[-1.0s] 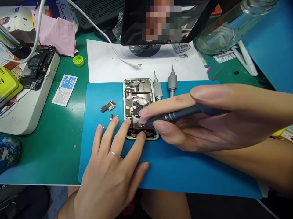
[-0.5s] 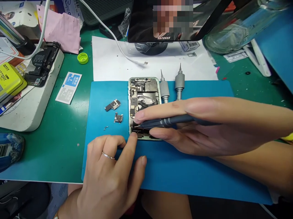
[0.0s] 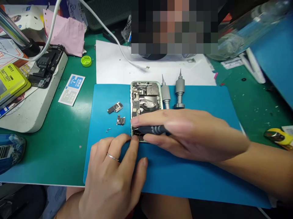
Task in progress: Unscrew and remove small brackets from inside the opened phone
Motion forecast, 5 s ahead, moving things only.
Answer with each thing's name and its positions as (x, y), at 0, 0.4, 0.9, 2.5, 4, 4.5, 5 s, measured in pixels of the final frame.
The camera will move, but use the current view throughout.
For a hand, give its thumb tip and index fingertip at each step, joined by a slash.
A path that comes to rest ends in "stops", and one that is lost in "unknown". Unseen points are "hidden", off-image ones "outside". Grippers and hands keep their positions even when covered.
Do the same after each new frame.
dark gray precision screwdriver: (163, 127) (150, 130) (151, 133) (156, 127) hidden hidden (183, 119)
left hand: (138, 157)/(137, 140) (139, 156)/(139, 143) (139, 156)/(138, 144) (141, 158)/(139, 141) (142, 159)/(143, 137) (140, 157)/(140, 136) (140, 157)/(139, 134)

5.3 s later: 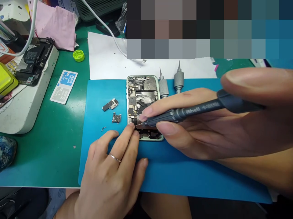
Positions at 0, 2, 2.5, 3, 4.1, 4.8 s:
dark gray precision screwdriver: (189, 112) (192, 109) (189, 111) (179, 114) (178, 114) (201, 110)
left hand: (139, 157)/(139, 133) (138, 159)/(141, 140) (139, 159)/(141, 135) stops
right hand: (159, 119)/(138, 113) (158, 118)/(137, 114) (157, 119)/(144, 109) (154, 121)/(139, 119) (153, 120)/(137, 115) unknown

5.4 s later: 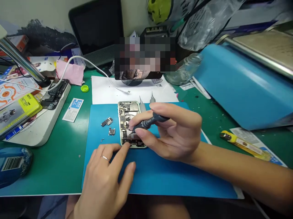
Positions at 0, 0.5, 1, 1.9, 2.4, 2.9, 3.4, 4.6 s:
dark gray precision screwdriver: (150, 121) (156, 110) (156, 115) (157, 116) (158, 118) stops
left hand: (129, 160)/(130, 143) (131, 150)/(129, 134) (134, 143)/(133, 134) (134, 144)/(138, 144) (136, 145)/(138, 149) stops
right hand: (136, 129)/(151, 103) (148, 117)/(164, 89) (152, 116)/(166, 91) (150, 121)/(164, 96) (151, 126)/(167, 99) (148, 129)/(165, 98) (149, 127)/(166, 99) (148, 127)/(166, 101)

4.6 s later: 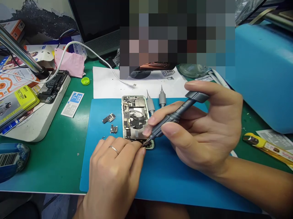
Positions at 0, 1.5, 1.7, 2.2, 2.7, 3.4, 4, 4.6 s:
dark gray precision screwdriver: (173, 117) (159, 126) (155, 127) (152, 127) (151, 135) (154, 135) (153, 135) (151, 137)
left hand: (139, 146)/(142, 150) (141, 154)/(138, 142) (142, 155)/(136, 145) (140, 154)/(136, 148) (139, 153)/(135, 152) (139, 153)/(136, 148) (140, 152)/(135, 154) (139, 153)/(135, 155)
right hand: (158, 126)/(190, 92) (145, 134)/(166, 100) (142, 136)/(158, 101) (140, 136)/(148, 107) (148, 140)/(147, 118) (150, 137)/(145, 134) (147, 137)/(148, 133) (149, 140)/(140, 143)

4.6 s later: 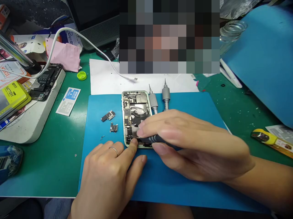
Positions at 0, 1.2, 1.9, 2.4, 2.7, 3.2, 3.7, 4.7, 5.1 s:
dark gray precision screwdriver: (157, 139) (159, 139) (159, 140) (165, 132) (159, 132) (159, 128) (161, 127) (167, 122) (167, 116)
left hand: (141, 154)/(136, 155) (143, 155)/(138, 151) (142, 154)/(139, 149) (144, 159)/(137, 148) (144, 158)/(138, 143) (141, 157)/(139, 143) (133, 151)/(136, 142) (125, 149)/(128, 154) (123, 147)/(127, 151)
right hand: (153, 141)/(145, 147) (154, 140)/(154, 142) (154, 142)/(151, 137) (152, 132)/(161, 108) unknown

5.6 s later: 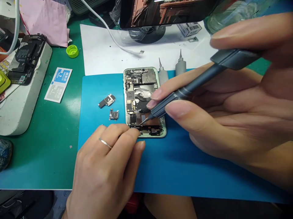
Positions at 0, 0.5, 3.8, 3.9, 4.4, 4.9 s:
dark gray precision screwdriver: (192, 86) (194, 86) hidden hidden hidden (190, 100)
left hand: (137, 142)/(141, 135) (138, 142)/(142, 134) (130, 140)/(140, 125) (130, 138)/(135, 126) (123, 134)/(128, 138) (118, 135)/(122, 140)

